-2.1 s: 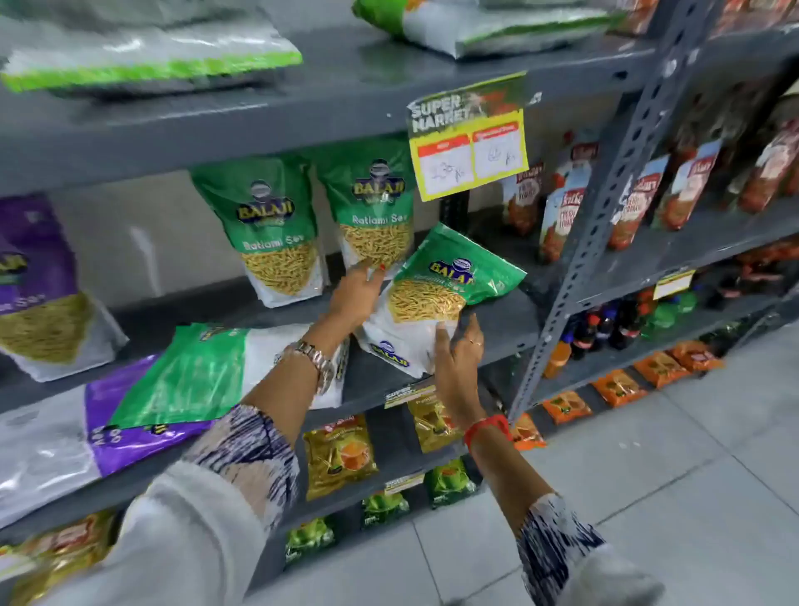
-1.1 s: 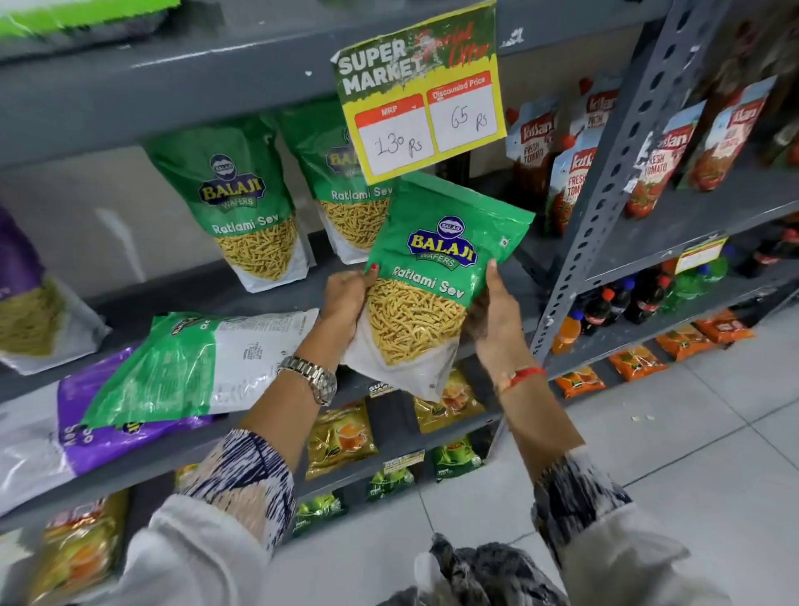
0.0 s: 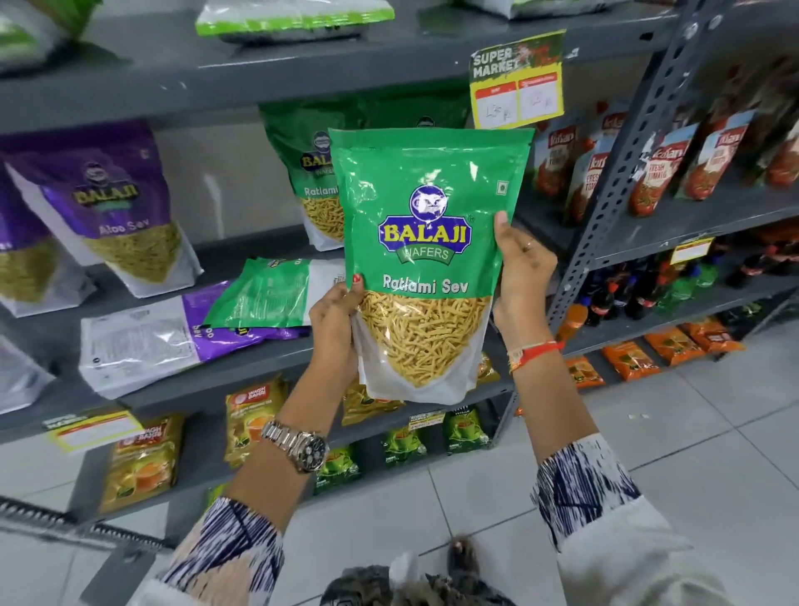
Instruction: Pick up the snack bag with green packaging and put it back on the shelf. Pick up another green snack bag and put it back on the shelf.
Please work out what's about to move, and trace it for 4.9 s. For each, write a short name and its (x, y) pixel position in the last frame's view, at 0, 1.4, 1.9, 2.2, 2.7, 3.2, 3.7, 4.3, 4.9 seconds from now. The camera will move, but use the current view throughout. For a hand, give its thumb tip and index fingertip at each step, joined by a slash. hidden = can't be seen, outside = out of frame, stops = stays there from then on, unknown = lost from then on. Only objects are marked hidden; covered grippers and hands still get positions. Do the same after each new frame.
green Balaji Ratlami Sev bag: (426, 262) (463, 219) (467, 222) (476, 190) (479, 199) (485, 205) stops
green Balaji Ratlami Sev bag: (277, 294) (277, 294) (277, 294) (277, 294) (277, 294) (277, 294) (309, 297) (293, 259) (327, 252)
left hand: (367, 287)/(372, 286) (422, 233)/(433, 233) (417, 233)/(428, 231) (430, 200)/(433, 193) (436, 223)/(435, 219) (288, 283)/(303, 276) (227, 347)/(233, 341) (279, 295)/(285, 300) (264, 283)/(279, 289)
right hand: (492, 221)/(474, 242) (518, 172)/(506, 193) (513, 185)/(504, 191) (526, 147)/(519, 148) (525, 170)/(515, 172) (399, 284)/(396, 276) (320, 333)/(307, 324) (334, 229)/(337, 225) (393, 255)/(391, 252)

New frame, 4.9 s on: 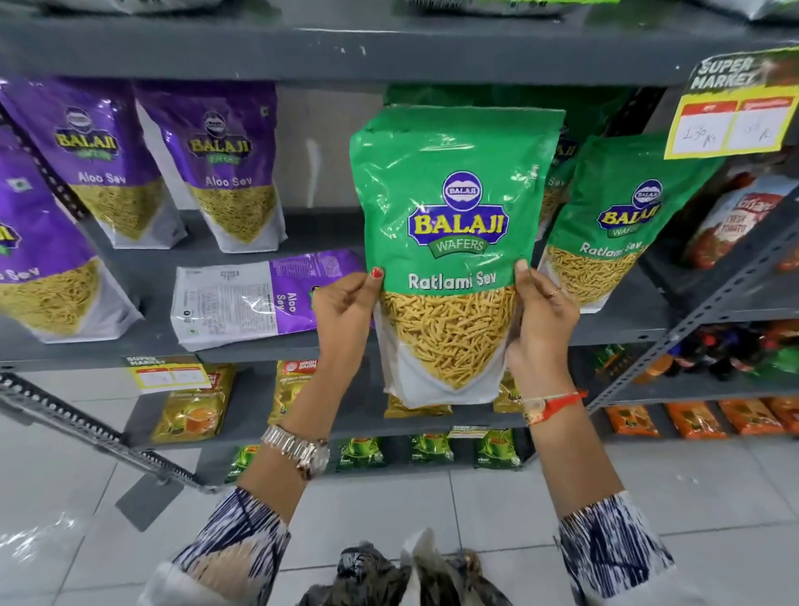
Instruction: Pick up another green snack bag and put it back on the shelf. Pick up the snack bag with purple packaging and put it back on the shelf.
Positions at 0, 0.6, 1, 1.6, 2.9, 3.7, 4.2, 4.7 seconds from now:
green Balaji Ratlami Sev bag: (452, 256) (469, 221) (462, 228) (474, 227) stops
purple Balaji Aloo Sev bag: (256, 300) (256, 300) (256, 300) (256, 300) (281, 287) (254, 266) (249, 298) (272, 352)
left hand: (376, 275)/(390, 284) (403, 240)/(410, 237) (407, 249)/(411, 246) (396, 259)/(389, 247) (247, 263)/(240, 263) (177, 317)/(179, 317) (219, 279)/(216, 271) (278, 257)/(277, 280)
right hand: (513, 271)/(513, 268) (517, 238)/(515, 229) (515, 235)/(510, 229) (517, 264)/(518, 260) (319, 318)/(313, 320) (352, 281)/(345, 277) (307, 294)/(302, 288) (283, 341)/(286, 337)

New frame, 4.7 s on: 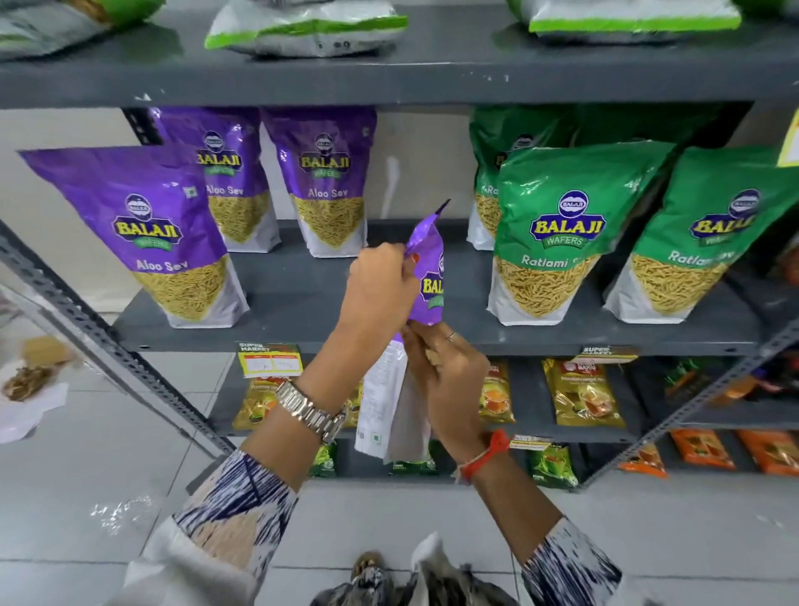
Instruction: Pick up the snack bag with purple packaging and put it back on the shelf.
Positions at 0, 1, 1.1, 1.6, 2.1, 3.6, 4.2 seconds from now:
purple Balaji Aloo Sev bag: (406, 331) (372, 255) (360, 259) (324, 247) (300, 242) (286, 249) (288, 248)
left hand: (403, 253)/(401, 273) (345, 298)/(348, 281) (346, 311)/(344, 290) (316, 318)/(310, 291) (299, 300)/(288, 269) (262, 273)/(261, 264) (273, 284)/(261, 273)
right hand: (409, 324)/(405, 323) (411, 264)/(401, 269) (404, 270)/(397, 274) (351, 266)/(356, 261) (323, 256)/(333, 252) (204, 161)/(226, 160) (264, 192)/(275, 159)

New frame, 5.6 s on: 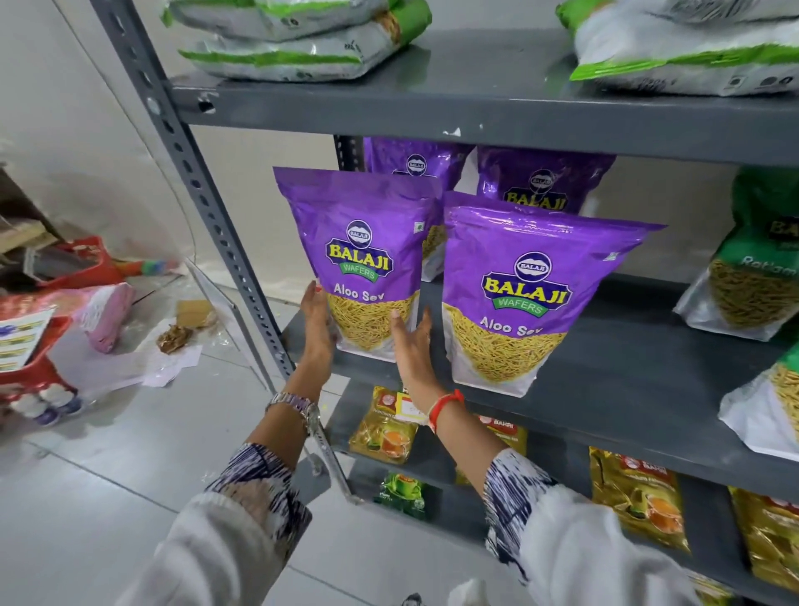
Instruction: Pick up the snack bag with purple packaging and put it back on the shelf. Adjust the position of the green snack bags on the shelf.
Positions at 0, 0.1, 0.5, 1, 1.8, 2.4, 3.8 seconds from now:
green Balaji Ratlami Sev bag: (768, 406) (768, 406) (768, 406) (768, 406) outside outside outside
purple Balaji Aloo Sev bag: (362, 262) (360, 263) (355, 265) (456, 345) (456, 345) (456, 345) hidden
left hand: (323, 287)/(325, 290) (331, 289)/(329, 288) (329, 295)/(322, 289) (392, 360)/(387, 352) (793, 343)/(792, 339) (782, 356)/(788, 355) outside
right hand: (390, 313)/(423, 304) (392, 309)/(415, 295) (390, 314)/(410, 301) (518, 410)/(515, 397) outside outside outside

